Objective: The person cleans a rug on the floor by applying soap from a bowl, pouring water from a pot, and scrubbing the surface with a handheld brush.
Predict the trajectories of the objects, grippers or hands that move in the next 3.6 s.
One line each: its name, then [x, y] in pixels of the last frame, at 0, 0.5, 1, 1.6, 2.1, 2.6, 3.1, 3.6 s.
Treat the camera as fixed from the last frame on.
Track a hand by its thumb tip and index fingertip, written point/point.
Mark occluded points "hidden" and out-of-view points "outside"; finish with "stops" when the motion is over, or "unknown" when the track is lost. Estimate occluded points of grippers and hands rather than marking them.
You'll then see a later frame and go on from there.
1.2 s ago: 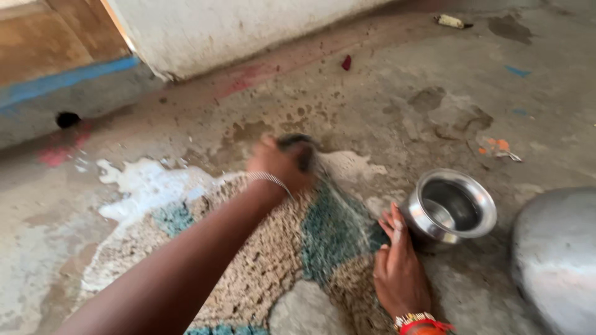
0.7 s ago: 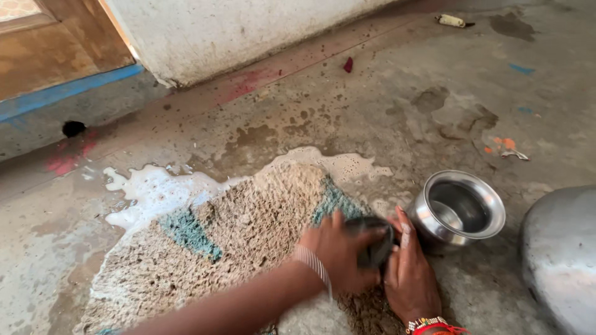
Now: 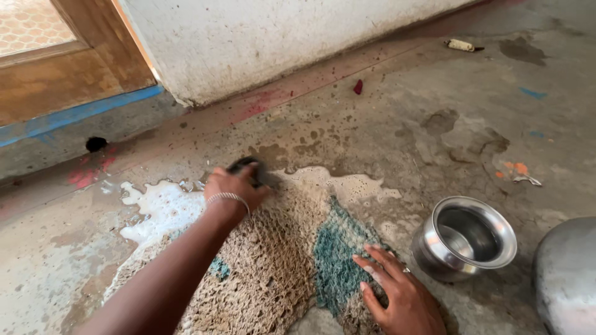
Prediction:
black scrub brush with pale bristles: [250, 173] [280, 216] [315, 258] [327, 269] [340, 259] [352, 249] [288, 211] [388, 195]
left hand: [279, 198]/[254, 177] [298, 241]/[277, 225] [311, 280]/[300, 256] [320, 296]/[312, 260] [331, 294]/[322, 257] [336, 272]/[327, 232] [296, 202]/[279, 191] [363, 176]/[370, 187]
right hand: [362, 286]/[354, 257] [374, 298]/[380, 277] [381, 292]/[376, 259] [381, 290]/[379, 257] [376, 289]/[379, 252] [371, 285]/[377, 253] [371, 277]/[370, 249] [472, 212]/[475, 183]

